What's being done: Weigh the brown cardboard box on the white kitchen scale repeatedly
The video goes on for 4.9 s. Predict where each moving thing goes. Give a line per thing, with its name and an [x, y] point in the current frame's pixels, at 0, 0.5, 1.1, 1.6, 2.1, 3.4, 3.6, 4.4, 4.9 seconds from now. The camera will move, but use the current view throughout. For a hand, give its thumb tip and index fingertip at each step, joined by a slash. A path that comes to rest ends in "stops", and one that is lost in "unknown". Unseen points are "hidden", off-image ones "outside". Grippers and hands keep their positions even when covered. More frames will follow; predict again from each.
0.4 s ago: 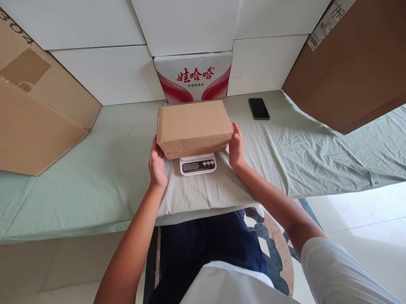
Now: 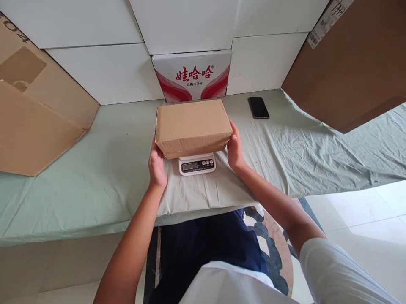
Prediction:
small brown cardboard box: [193, 129] [193, 128] [191, 124] [187, 103] [188, 108] [187, 109] [187, 109] [186, 106] [181, 98]
left hand: [151, 157]/[161, 137] [152, 157]/[163, 137] [152, 154]/[165, 134] [153, 112]/[166, 106] [155, 116]/[167, 110] [154, 116]/[166, 111] [152, 116]/[163, 110] [155, 116]/[166, 111] [144, 124]/[158, 113]
right hand: [234, 135]/[228, 120] [231, 138]/[226, 120] [227, 136]/[225, 116] [216, 105]/[213, 92] [215, 106]/[210, 97] [216, 105]/[210, 99] [219, 105]/[216, 100] [216, 106]/[207, 96] [215, 108]/[211, 92]

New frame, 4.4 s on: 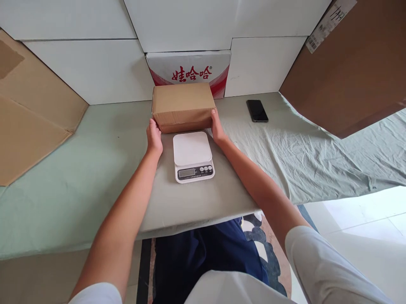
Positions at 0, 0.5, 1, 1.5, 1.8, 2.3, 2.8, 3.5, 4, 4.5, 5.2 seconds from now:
small brown cardboard box: [183, 108] [178, 100] [189, 124] [190, 133] [191, 134] [191, 134] [191, 134] [191, 134] [188, 127] [182, 99] [187, 107]
white digital kitchen scale: [193, 159] [193, 159] [193, 159] [193, 159] [193, 159] [193, 159] [195, 172] [192, 162] [192, 153] stops
left hand: [149, 118]/[161, 113] [136, 127]/[153, 115] [143, 164]/[159, 142] [150, 169]/[161, 147] [151, 170]/[160, 147] [151, 176]/[141, 155] [186, 188]/[178, 169] [181, 175]/[173, 159] [138, 137]/[154, 123] [140, 104]/[159, 100] [156, 112]/[163, 111]
right hand: [215, 109]/[206, 98] [214, 112]/[210, 94] [221, 150]/[227, 120] [221, 154]/[228, 126] [222, 155]/[228, 127] [225, 162]/[231, 135] [207, 183]/[208, 168] [204, 170]/[208, 158] [225, 134]/[217, 119] [217, 101]/[210, 91] [216, 107]/[207, 102]

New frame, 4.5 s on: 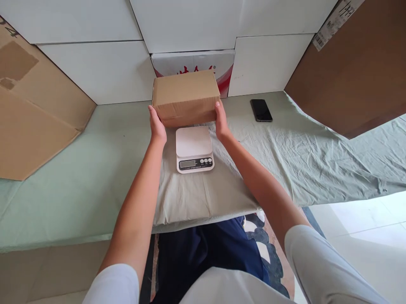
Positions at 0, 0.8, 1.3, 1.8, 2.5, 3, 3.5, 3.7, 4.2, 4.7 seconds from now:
small brown cardboard box: [186, 99] [190, 107] [190, 107] [190, 107] [191, 107] [189, 100] [186, 106] [191, 121] [191, 125] [192, 127]
left hand: [145, 104]/[164, 100] [160, 112]/[167, 111] unknown
right hand: [220, 101]/[213, 91] [219, 106]/[210, 102] unknown

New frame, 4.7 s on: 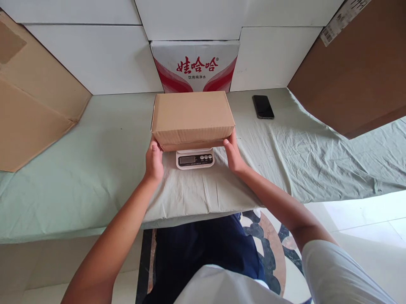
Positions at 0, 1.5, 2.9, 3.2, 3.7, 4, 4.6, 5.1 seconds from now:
small brown cardboard box: [193, 121] [193, 121] [193, 121] [193, 121] [193, 121] [193, 121] [195, 118] [189, 90]
left hand: [152, 145]/[164, 132] [135, 144]/[141, 124] [137, 143]/[144, 124] [139, 143]/[146, 124] [143, 143]/[151, 124] [147, 145]/[157, 127] [151, 143]/[161, 132] [148, 105]/[161, 102]
right hand: [226, 138]/[225, 115] [249, 126]/[240, 118] [246, 125]/[237, 119] [246, 125]/[236, 120] [245, 125]/[236, 121] [242, 129]/[234, 118] [225, 137]/[226, 114] [216, 100]/[219, 85]

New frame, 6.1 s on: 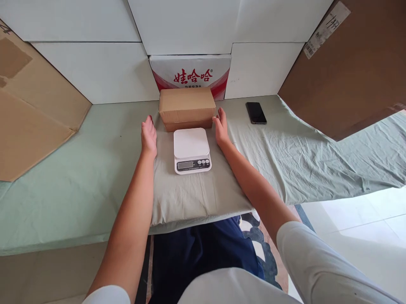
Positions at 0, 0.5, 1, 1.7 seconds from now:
small brown cardboard box: [187, 109] [187, 110] [182, 102] [190, 126]
left hand: [139, 121]/[151, 114] [158, 119]/[166, 112] [155, 120]/[159, 109] [157, 158]/[161, 140]
right hand: [213, 115]/[218, 107] [210, 114]/[207, 106] [203, 113]/[209, 97] [214, 153]/[222, 125]

